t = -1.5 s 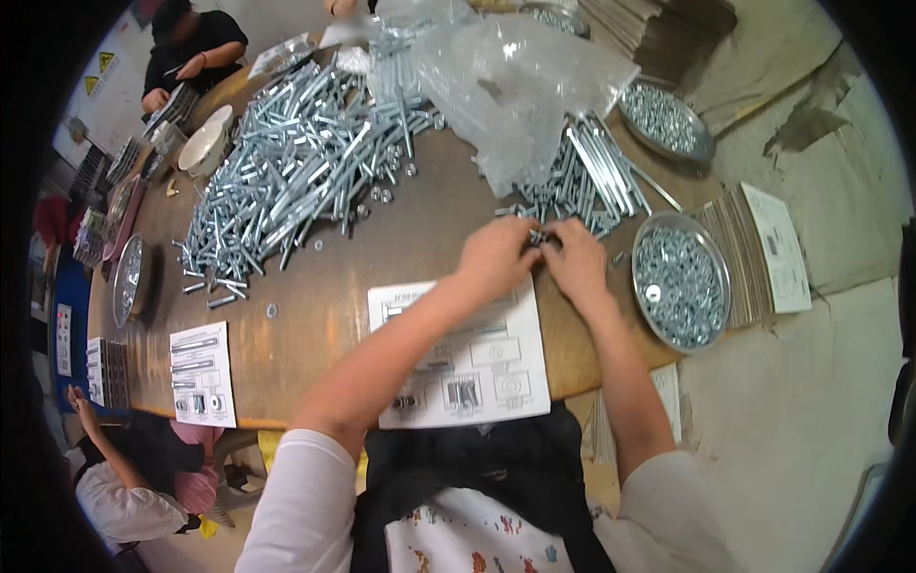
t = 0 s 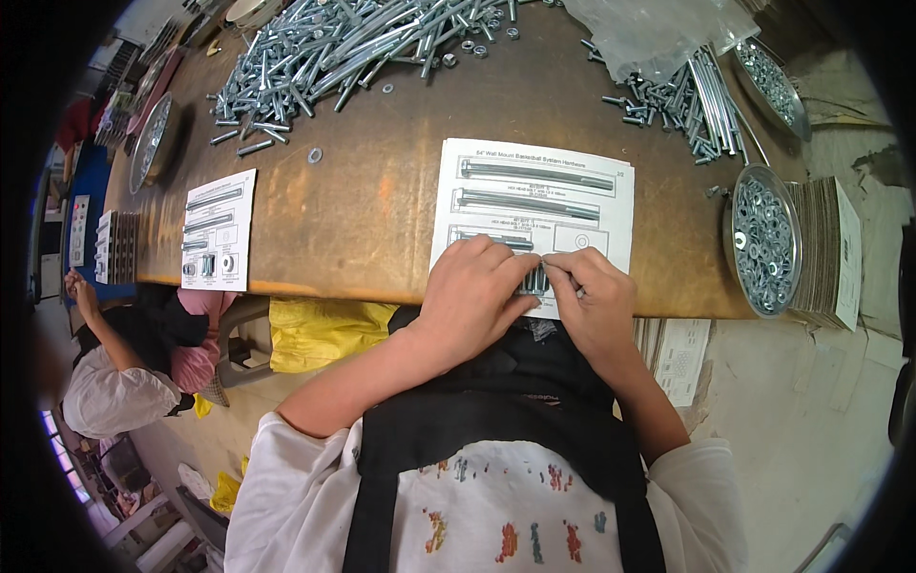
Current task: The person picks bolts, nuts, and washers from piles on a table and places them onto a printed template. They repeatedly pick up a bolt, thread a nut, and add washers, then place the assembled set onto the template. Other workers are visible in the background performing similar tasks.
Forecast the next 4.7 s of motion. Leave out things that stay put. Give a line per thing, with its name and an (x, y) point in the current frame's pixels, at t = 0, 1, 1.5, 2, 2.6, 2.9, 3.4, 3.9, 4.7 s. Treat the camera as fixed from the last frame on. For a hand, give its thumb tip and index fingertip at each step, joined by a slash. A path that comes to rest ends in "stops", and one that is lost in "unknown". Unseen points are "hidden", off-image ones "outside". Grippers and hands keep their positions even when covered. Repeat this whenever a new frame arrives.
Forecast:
left hand: (525, 300)/(533, 262) (516, 302)/(518, 257) (511, 252)/(513, 242) (681, 429)/(690, 410) (661, 478)/(667, 463) (653, 485)/(659, 471) (627, 525)/(634, 512) (692, 259)/(694, 285) (644, 193)/(666, 202)
right hand: (552, 270)/(550, 262) (632, 249)/(629, 228) (727, 242)/(735, 230) (762, 210)/(757, 196) (749, 219)/(752, 220) (734, 205)/(743, 201) (737, 210)/(741, 207) (742, 223)/(740, 206) (731, 226)/(741, 220)

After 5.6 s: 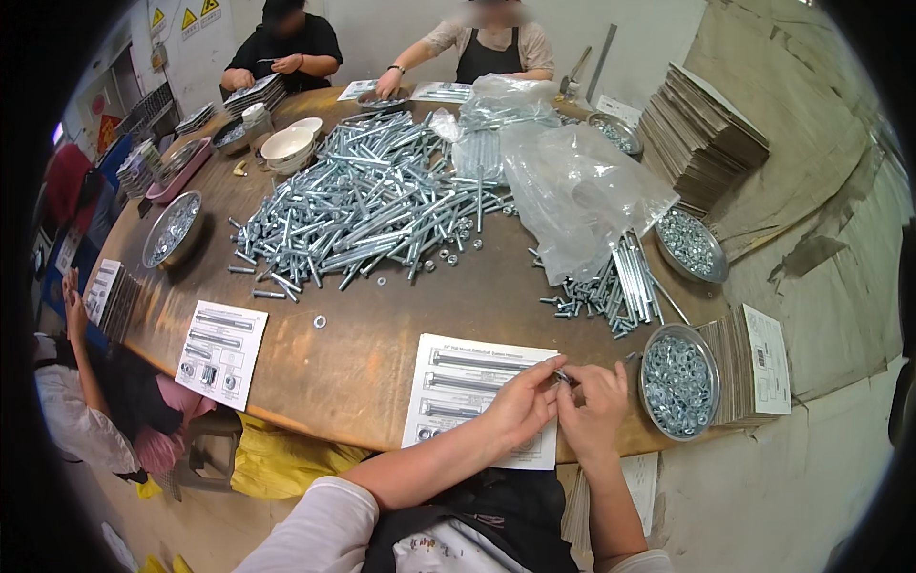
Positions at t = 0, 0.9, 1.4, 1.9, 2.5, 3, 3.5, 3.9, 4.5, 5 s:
printed hardware template card: (481, 398) (481, 398) (481, 398) (481, 398) (481, 398) (481, 398) (481, 398) (484, 404) (480, 403) (416, 402)
stack of steel washers: (561, 377) (528, 416) (527, 426) (529, 436) (523, 438) stops
left hand: (547, 363)/(567, 361) (524, 396)/(532, 385) (522, 409)/(538, 398) (502, 480)/(520, 486) (521, 452)/(540, 450) (483, 450)/(482, 436) (468, 457)/(462, 442) (423, 437)/(417, 411) (406, 452)/(409, 450) (341, 443)/(340, 437)
right hand: (560, 387)/(564, 374) (529, 424)/(534, 386) (531, 436)/(538, 394) (532, 440)/(529, 421) (539, 472)/(542, 459) (561, 442)/(566, 415) (528, 447)/(526, 425) (565, 362)/(561, 350) (570, 362)/(569, 353) (498, 355)/(495, 347)

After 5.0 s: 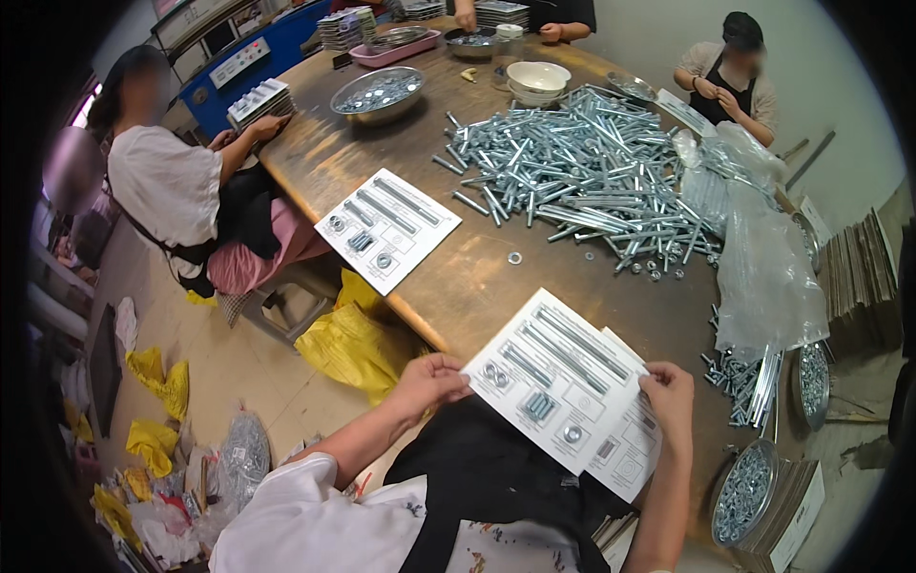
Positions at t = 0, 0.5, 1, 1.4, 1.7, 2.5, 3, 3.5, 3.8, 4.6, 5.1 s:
printed hardware template card: (557, 380) (486, 308) (432, 274) (382, 222) (357, 209) (331, 160) stops
printed hardware template card: (386, 228) (386, 228) (386, 228) (329, 167) (318, 155) (336, 172) (336, 172) hidden hidden hidden hidden
long hex bolt: hidden hidden hidden hidden hidden (638, 322) (613, 393) (617, 399) stops
extra-long hex bolt: hidden hidden hidden hidden hidden hidden hidden hidden hidden (759, 375) (635, 381)
left hand: (466, 378)/(465, 370) (400, 314)/(402, 312) (361, 281)/(364, 280) (315, 232)/(318, 232) (299, 213)/(301, 216) (440, 204)/(446, 201) (554, 391)/(566, 383) (554, 400)/(565, 382) (565, 380)/(569, 364) (573, 334)/(574, 332) (587, 341)/(592, 333)
right hand: (644, 380)/(644, 371) (577, 306)/(577, 301) (529, 284)/(527, 278) (446, 238)/(450, 225) (419, 221)/(416, 211) (663, 350)/(666, 346) (623, 426)/(629, 415) (601, 427)/(608, 420) (644, 432)/(656, 423) (746, 393)/(750, 387) (670, 418)/(672, 401)

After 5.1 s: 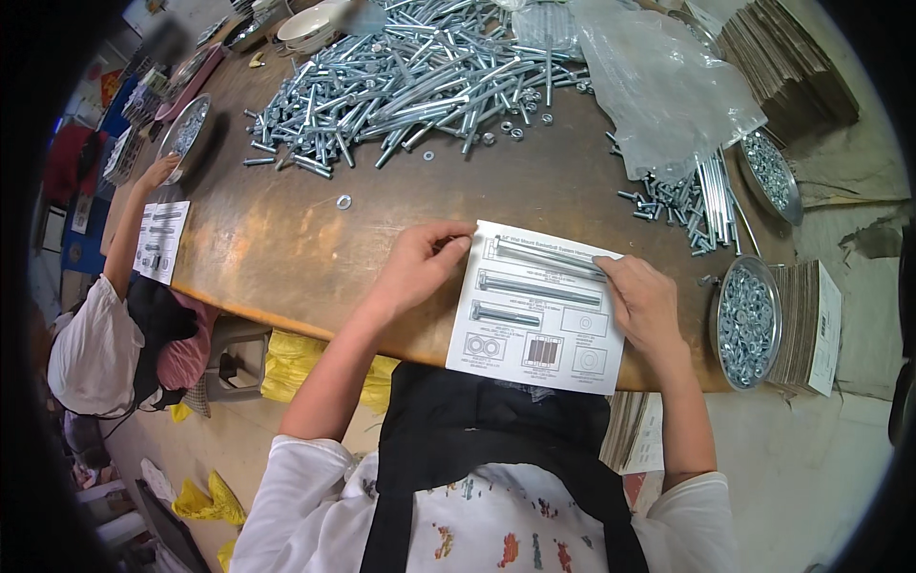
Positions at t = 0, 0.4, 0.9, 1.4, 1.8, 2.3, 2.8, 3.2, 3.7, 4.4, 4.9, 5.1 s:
steel hex nut: hidden hidden (515, 134) (513, 173) (482, 345) stops
steel hex nut: hidden hidden (546, 118) (552, 194) (498, 347) stops
bunch of small bolts: hidden hidden hidden hidden hidden hidden (630, 244) (582, 262) (589, 262) (600, 263) (539, 350) (547, 354)
left hand: (469, 246)/(473, 233) (486, 261)/(489, 246) (509, 157)/(512, 140) (510, 187)/(513, 168) (472, 356)/(485, 325) (604, 220)/(605, 196) (616, 239)/(614, 229) (584, 273)/(588, 266) (581, 338)/(577, 317) (611, 270)/(610, 263) (527, 366)/(527, 356) (538, 369)/(540, 344)
right hand: (613, 282)/(604, 263) (596, 282)/(590, 265) (569, 146)/(566, 121) (553, 208)/(556, 196) (498, 359)/(500, 338) (641, 186)/(664, 165) (639, 253)/(641, 241) (654, 255)/(658, 248) (630, 296)/(634, 294) (635, 275)/(636, 276) (547, 344)/(546, 335) (565, 345)/(563, 336)

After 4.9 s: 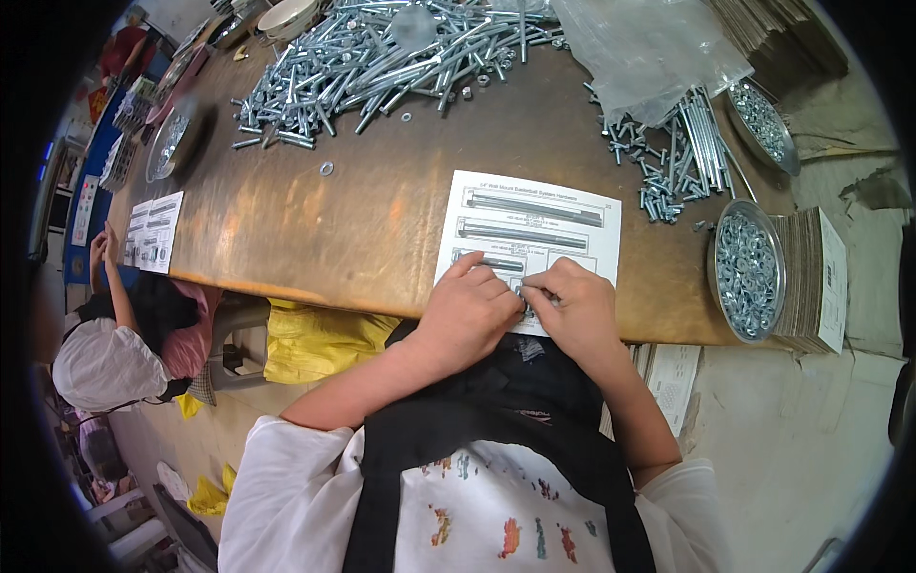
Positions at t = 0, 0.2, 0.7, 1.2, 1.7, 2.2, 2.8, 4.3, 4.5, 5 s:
printed hardware template card: (528, 254) (528, 254) (528, 254) (528, 254) (528, 254) (528, 254) (528, 254) (528, 255) (530, 263) (464, 258)
stack of steel washers: hidden hidden hidden hidden (773, 274) (607, 297) (616, 312) (239, 272) stops
left hand: (515, 315)/(514, 304) (526, 318)/(526, 290) (526, 318)/(527, 284) (507, 315)/(513, 287) (574, 313)/(582, 298) (596, 277)/(611, 299) (600, 292)/(617, 323) (435, 318)/(434, 312) (434, 318)/(437, 313) (376, 310)/(380, 304)
right hand: (534, 291)/(533, 283) (554, 292)/(551, 283) (548, 295)/(544, 284) (734, 281)/(733, 275) (725, 276)/(726, 272) (609, 311)/(620, 254) (613, 326)/(631, 254) (628, 211)/(622, 206) (631, 224)/(630, 223) (576, 209)/(572, 202)

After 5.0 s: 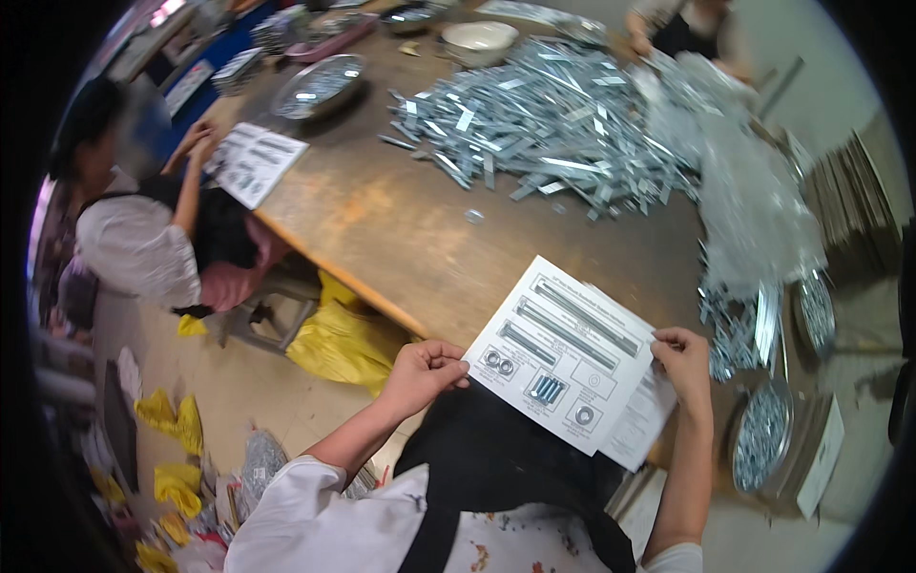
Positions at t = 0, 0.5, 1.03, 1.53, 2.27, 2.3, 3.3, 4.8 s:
printed hardware template card: (560, 354) (371, 251) (348, 236) stops
long hex bolt: hidden hidden hidden (664, 255) (615, 358) stops
left hand: (465, 365)/(468, 361) (293, 261)/(297, 261) (267, 252)/(269, 244) (563, 419)/(591, 395) (560, 321)/(567, 299) (549, 296)/(554, 275) (592, 370)/(602, 365) (583, 316)/(592, 300)
right hand: (655, 346)/(653, 339) (456, 231)/(450, 227) (593, 185)/(601, 203) (690, 285)/(689, 303) (651, 388)/(662, 369) (654, 389)/(666, 369) (613, 394)/(620, 373) (647, 330)/(648, 321)

